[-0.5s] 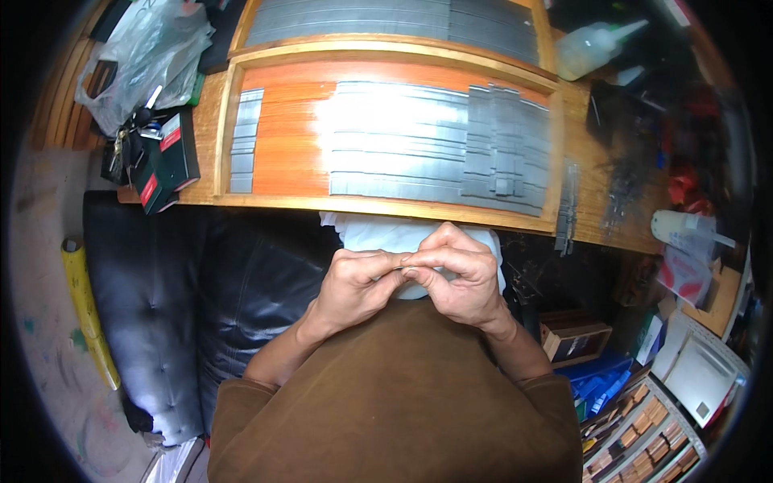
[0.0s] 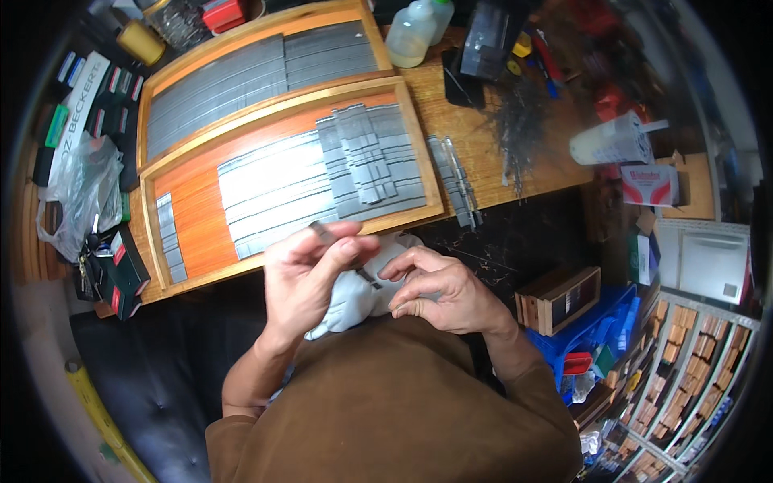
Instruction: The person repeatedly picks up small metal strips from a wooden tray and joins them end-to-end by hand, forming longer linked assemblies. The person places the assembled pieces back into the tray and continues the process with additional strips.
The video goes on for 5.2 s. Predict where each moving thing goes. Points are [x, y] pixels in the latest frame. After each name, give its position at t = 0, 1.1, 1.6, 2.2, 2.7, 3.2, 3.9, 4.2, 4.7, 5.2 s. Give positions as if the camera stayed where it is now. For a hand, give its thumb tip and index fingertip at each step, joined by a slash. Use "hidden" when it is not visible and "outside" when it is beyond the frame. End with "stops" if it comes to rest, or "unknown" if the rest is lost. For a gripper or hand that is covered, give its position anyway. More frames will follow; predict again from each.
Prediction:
bundle of thin metal strips: [348, 256] [476, 253] [484, 255] [375, 313] [349, 296] [318, 283] [318, 305] stops
left hand: [351, 243]/[357, 225] [431, 286]/[431, 275] [428, 287]/[430, 280] [383, 294]/[392, 288] [347, 272]/[350, 276] [326, 274]/[335, 258] [325, 304]/[329, 297] stops
right hand: [396, 312]/[394, 305] [485, 220]/[480, 221] [488, 226]/[484, 224] [368, 274]/[366, 271] [341, 264]/[336, 264] [325, 282]/[312, 270] [320, 309]/[314, 298] stops

